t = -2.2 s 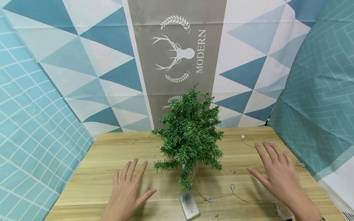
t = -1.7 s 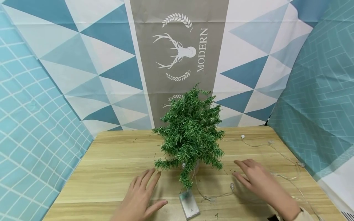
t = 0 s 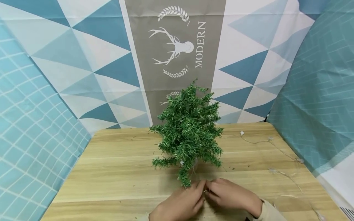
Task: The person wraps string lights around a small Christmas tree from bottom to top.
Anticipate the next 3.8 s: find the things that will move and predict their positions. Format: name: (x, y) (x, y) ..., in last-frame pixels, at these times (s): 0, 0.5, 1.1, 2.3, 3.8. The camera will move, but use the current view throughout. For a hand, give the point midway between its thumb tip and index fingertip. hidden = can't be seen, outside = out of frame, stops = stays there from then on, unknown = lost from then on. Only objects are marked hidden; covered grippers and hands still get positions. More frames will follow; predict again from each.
string lights with battery box: (207, 192) (217, 191) (230, 172) (237, 158) (256, 133)
left hand: (204, 192) (203, 196) (194, 189) (191, 172) (186, 171)
right hand: (202, 195) (213, 189) (237, 174) (261, 157) (272, 127)

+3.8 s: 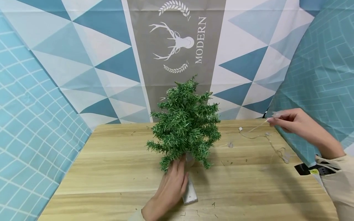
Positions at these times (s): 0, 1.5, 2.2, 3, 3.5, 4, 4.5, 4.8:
string lights with battery box: (254, 129) (238, 103) (227, 96) (210, 79) (211, 77) (189, 65) (181, 71) (175, 80)
left hand: (184, 166) (147, 152) (136, 84) (181, 57) (177, 67) (147, 58) (135, 62) (130, 82)
right hand: (271, 123) (239, 82) (221, 64) (197, 52) (198, 60) (206, 65) (216, 72) (229, 77)

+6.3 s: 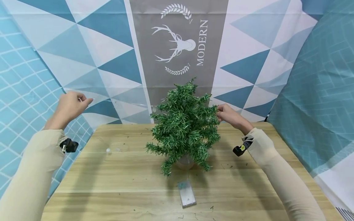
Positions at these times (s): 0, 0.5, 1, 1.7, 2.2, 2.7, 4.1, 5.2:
string lights with battery box: (130, 106) (121, 128) (118, 137) (126, 150) (133, 153) (145, 174) (202, 160) (221, 159)
left hand: (83, 103) (72, 124) (77, 137) (106, 147) (119, 152) (143, 155) (161, 165) (163, 163)
right hand: (217, 114) (218, 123) (217, 120) (192, 156) (139, 171) (142, 171) (212, 162) (245, 155)

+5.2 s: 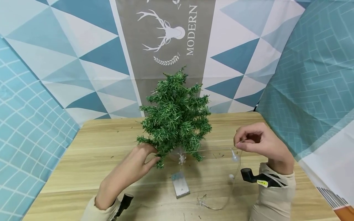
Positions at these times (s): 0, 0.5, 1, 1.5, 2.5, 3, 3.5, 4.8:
string lights with battery box: (213, 150) (225, 133) (232, 118) (218, 100) (225, 86) (223, 85) (222, 83) (189, 67)
left hand: (155, 157) (155, 153) (154, 150) (150, 150) (141, 149) (123, 137) (126, 118) (170, 48)
right hand: (237, 145) (235, 131) (235, 113) (223, 97) (230, 64) (226, 58) (224, 61) (184, 45)

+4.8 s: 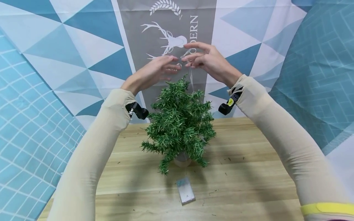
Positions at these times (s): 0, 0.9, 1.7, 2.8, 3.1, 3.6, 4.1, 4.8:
string lights with battery box: (191, 74) (179, 75) (153, 90) (143, 102) (139, 108) (135, 119) (136, 126) (142, 149)
left hand: (172, 57) (144, 77) (132, 86) (122, 101) (118, 110) (118, 125) (124, 134) (139, 148)
right hand: (186, 53) (198, 72) (203, 101) (204, 103) (206, 105) (213, 108) (207, 134) (159, 169)

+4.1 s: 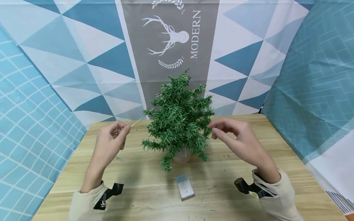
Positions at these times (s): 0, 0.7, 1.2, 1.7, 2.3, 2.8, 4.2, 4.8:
string lights with battery box: (137, 122) (143, 145) (151, 146) (157, 156) (158, 154) (146, 139) (176, 140) (183, 153)
left hand: (125, 130) (141, 143) (147, 144) (155, 154) (148, 149) (126, 121) (150, 145) (158, 148)
right hand: (209, 130) (161, 164) (148, 160) (150, 160) (159, 161) (157, 163) (199, 137) (211, 160)

